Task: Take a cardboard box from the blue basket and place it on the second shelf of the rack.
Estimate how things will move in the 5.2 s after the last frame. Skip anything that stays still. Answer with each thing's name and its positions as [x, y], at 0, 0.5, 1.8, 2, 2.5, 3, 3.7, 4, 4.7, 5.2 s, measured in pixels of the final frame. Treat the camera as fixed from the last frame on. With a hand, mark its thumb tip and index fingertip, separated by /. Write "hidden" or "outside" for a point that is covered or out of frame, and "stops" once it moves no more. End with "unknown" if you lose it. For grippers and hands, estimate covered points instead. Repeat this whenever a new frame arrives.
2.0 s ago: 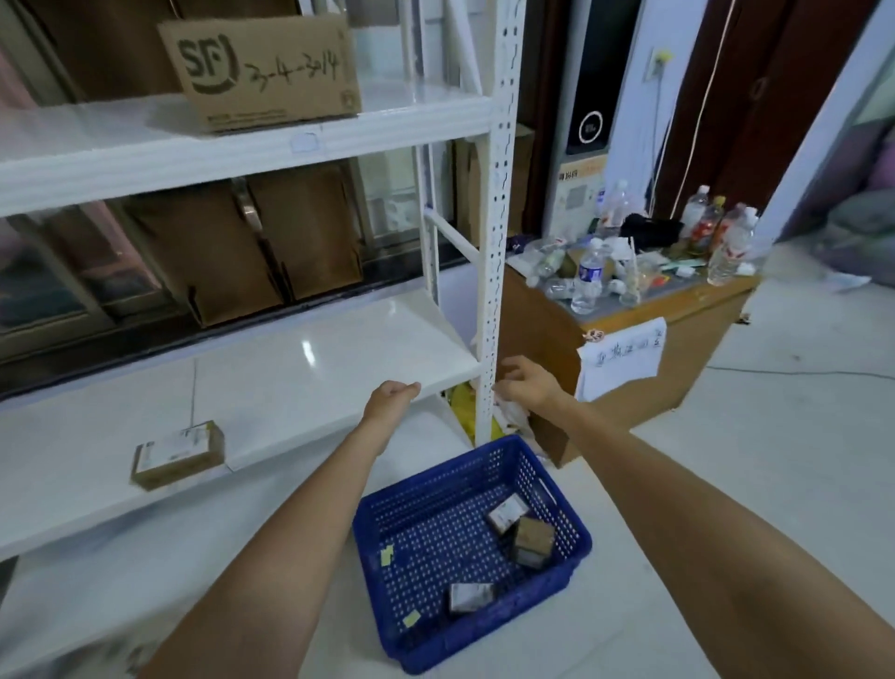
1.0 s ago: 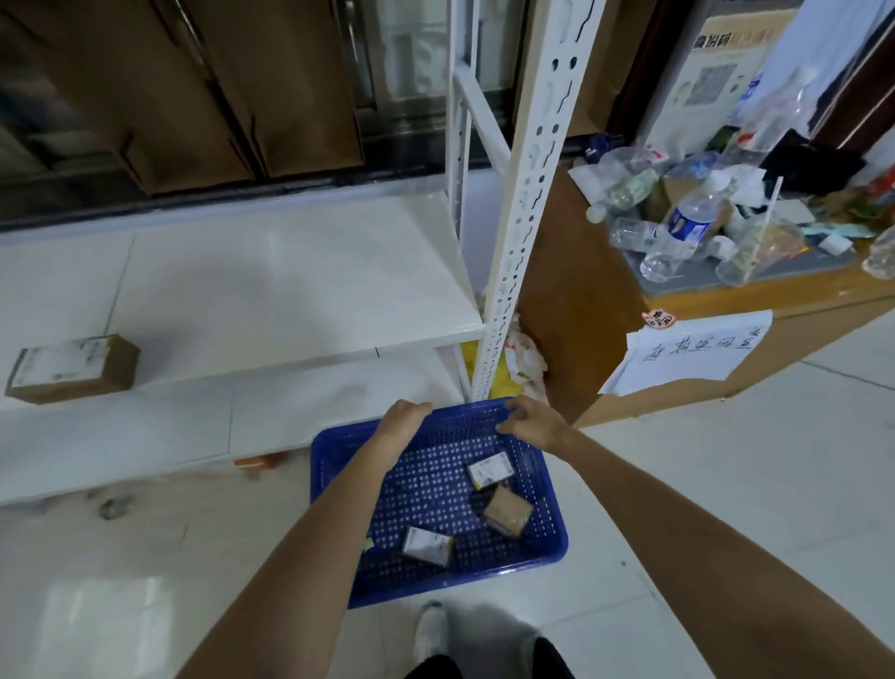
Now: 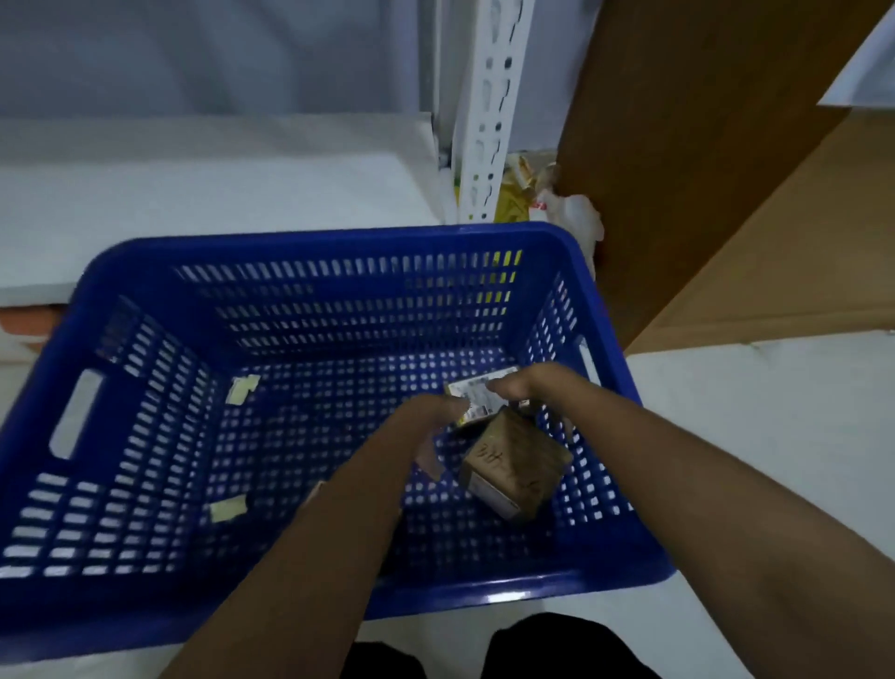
left hand: [471, 401]/[439, 424] [484, 426]/[475, 445] unknown
right hand: [487, 379]/[509, 390] [479, 397]/[518, 437] unknown

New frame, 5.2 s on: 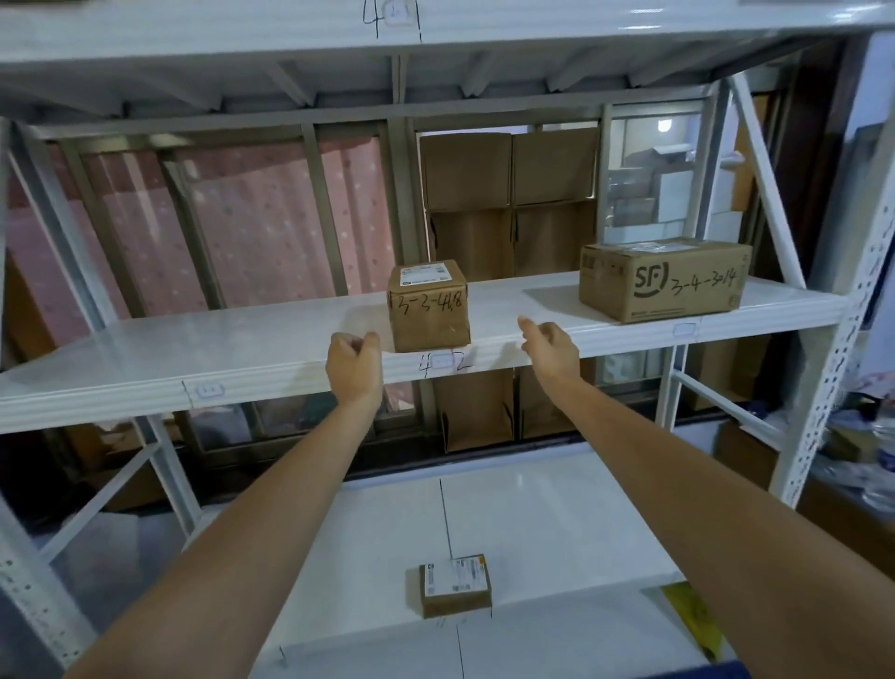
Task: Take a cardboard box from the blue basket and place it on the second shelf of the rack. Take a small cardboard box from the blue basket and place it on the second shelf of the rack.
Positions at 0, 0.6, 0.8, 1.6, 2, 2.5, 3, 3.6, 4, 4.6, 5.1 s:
small flat cardboard box marked 3-2-3187: hidden outside outside outside outside outside outside outside [807, 592] [894, 413] [891, 399]
left hand: [369, 337]/[365, 347] [650, 444]/[627, 459] [732, 470]/[731, 487] [768, 518]/[761, 529] [804, 623]/[798, 642] outside outside outside [785, 591]/[776, 587] [854, 406]/[849, 393] [862, 391]/[804, 397]
right hand: [523, 317]/[523, 339] [767, 442]/[753, 449] [834, 476]/[825, 483] [833, 542]/[829, 546] [838, 608]/[836, 623] outside outside outside [828, 579]/[818, 566] outside/[884, 390] outside/[885, 369]

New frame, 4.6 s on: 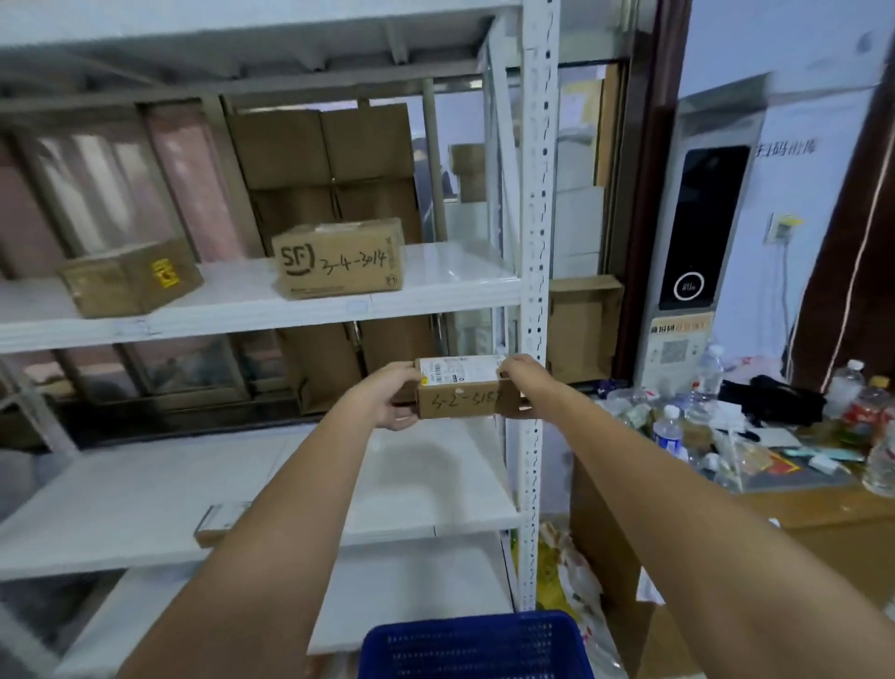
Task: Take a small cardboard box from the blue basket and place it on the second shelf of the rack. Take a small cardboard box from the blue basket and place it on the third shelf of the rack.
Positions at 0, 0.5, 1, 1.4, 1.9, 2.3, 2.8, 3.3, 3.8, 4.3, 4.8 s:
small flat cardboard box marked 3-2-3187: [466, 386] [372, 371] [68, 394] outside outside outside outside outside outside hidden hidden
left hand: [424, 379]/[432, 367] [321, 362]/[316, 367] outside outside outside outside outside outside outside/[10, 377] [155, 465]/[142, 481] [357, 465]/[352, 470]
right hand: [500, 372]/[499, 367] [411, 342]/[425, 345] [120, 357]/[164, 358] outside outside outside outside outside [22, 391]/[66, 397] [190, 501]/[249, 494] [387, 489]/[418, 483]

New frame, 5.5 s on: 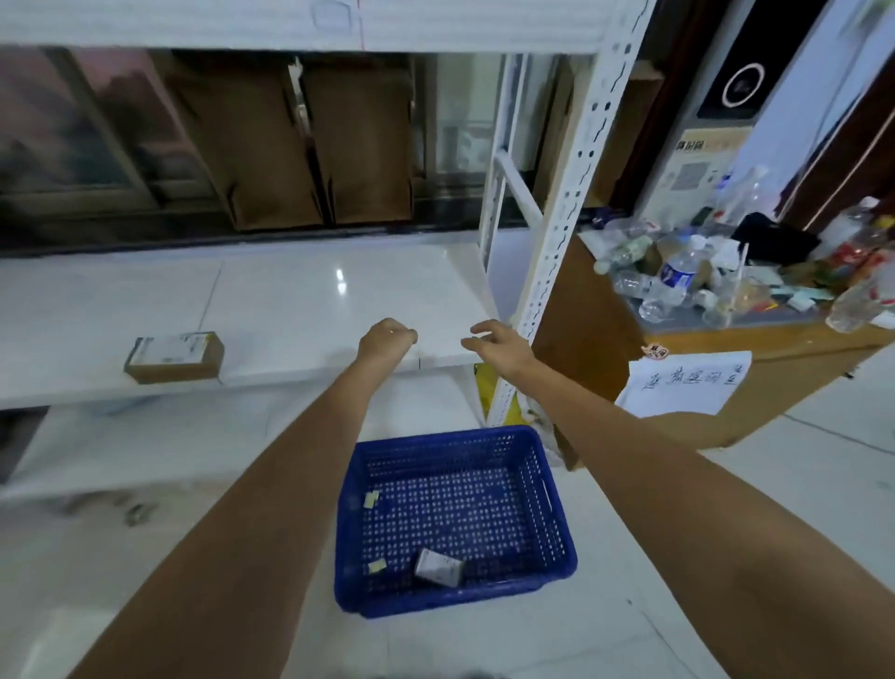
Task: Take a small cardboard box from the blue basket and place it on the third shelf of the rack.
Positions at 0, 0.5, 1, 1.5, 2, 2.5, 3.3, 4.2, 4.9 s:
small flat cardboard box marked 4-2-2009: [439, 567] [439, 567] [439, 567] [433, 549] [438, 452] [470, 302] [550, 145] outside outside
left hand: [411, 340]/[411, 340] [416, 468]/[415, 476] [422, 541]/[405, 539] [416, 539]/[413, 540] [415, 458]/[411, 441] [430, 297]/[420, 282] [494, 51]/[477, 98] outside outside
right hand: [462, 340]/[469, 335] [448, 466]/[457, 466] [449, 547]/[468, 542] [446, 535]/[451, 535] [453, 455]/[461, 436] [492, 293]/[494, 284] [497, 34]/[484, 98] outside/[167, 4] outside

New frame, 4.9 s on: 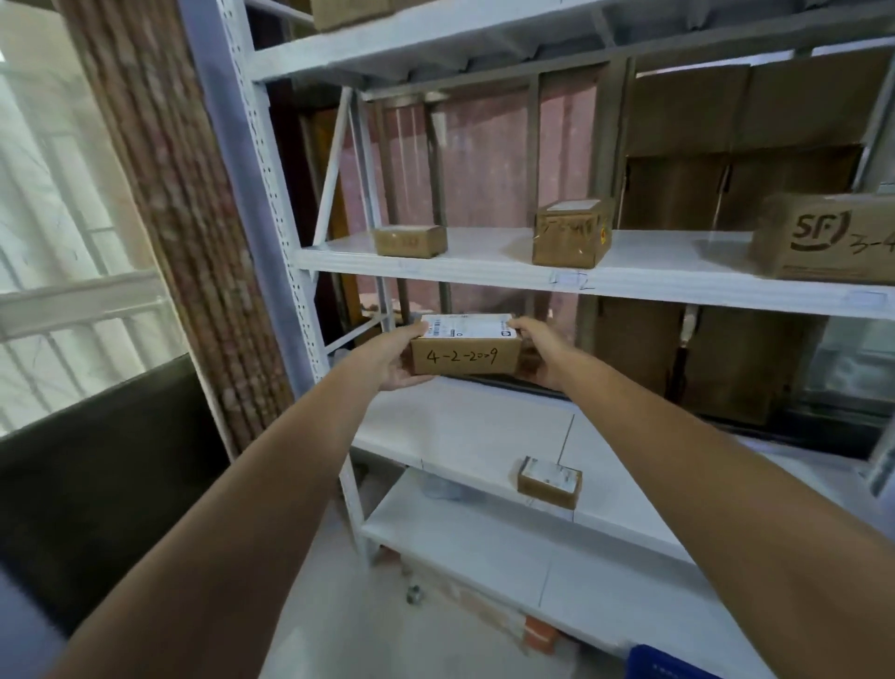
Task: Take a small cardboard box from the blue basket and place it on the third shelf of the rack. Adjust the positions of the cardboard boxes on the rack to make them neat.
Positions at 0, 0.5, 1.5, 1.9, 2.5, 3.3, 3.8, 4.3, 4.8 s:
small flat cardboard box marked 4-2-2009: [466, 346] [405, 341] [428, 435] [428, 436] [415, 418] stops
left hand: [432, 326]/[429, 334] [385, 338]/[381, 345] [409, 441]/[412, 444] [407, 447]/[408, 446] [396, 353]/[393, 352] [328, 70]/[333, 70] [320, 20]/[330, 38] stops
right hand: [506, 324]/[504, 332] [428, 333]/[438, 338] [440, 449]/[446, 449] [440, 446]/[462, 447] [435, 363]/[452, 367] [370, 82]/[372, 82] outside outside/[408, 2] [390, 1]/[409, 6]

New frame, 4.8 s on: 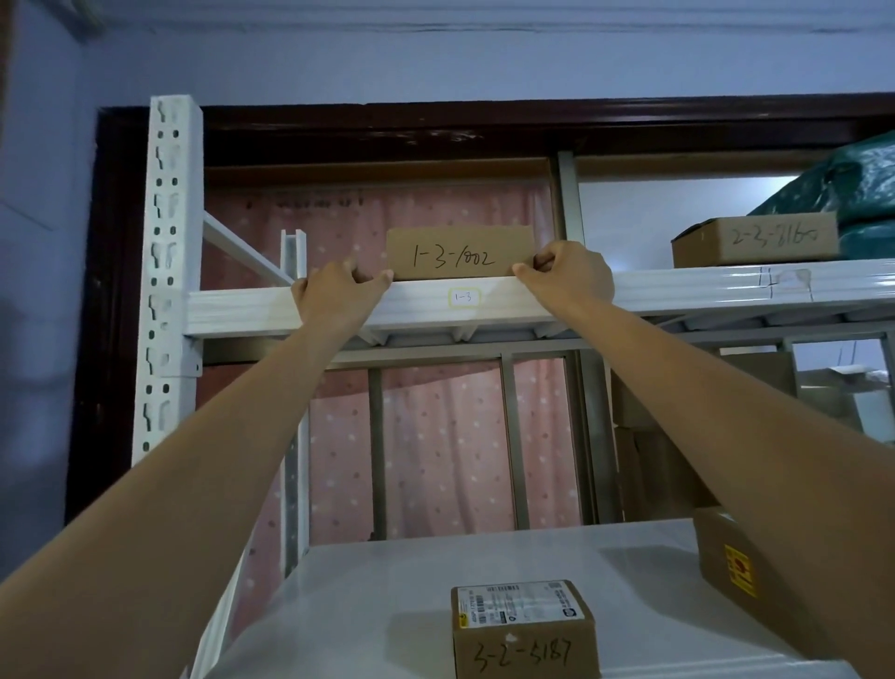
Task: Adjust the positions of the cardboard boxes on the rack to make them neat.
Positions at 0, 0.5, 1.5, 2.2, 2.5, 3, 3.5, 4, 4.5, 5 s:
cube-shaped cardboard box marked 3-3-4418: [748, 580] [748, 580] [748, 580] [748, 580] [748, 580] [748, 580] [748, 580] [748, 580] [782, 571] [748, 569]
small flat cardboard box marked 3-2-3187: [524, 633] [524, 633] [524, 633] [524, 633] [524, 633] [514, 630] [506, 625] stops
left hand: [387, 265]/[368, 286] [395, 224]/[378, 222] [713, 242]/[672, 265] [684, 340]/[670, 340] [546, 486]/[533, 493] [505, 617]/[488, 598] [496, 613]/[479, 590] [536, 523]/[512, 494] [829, 600]/[740, 553] [801, 631]/[771, 630]
right hand: [516, 262]/[531, 272] [593, 234]/[603, 227] [817, 232]/[821, 266] [823, 324]/[829, 318] [635, 477]/[628, 453] [560, 644]/[552, 594] [546, 636]/[541, 586] [593, 560]/[594, 508] outside [883, 621]/[858, 595]

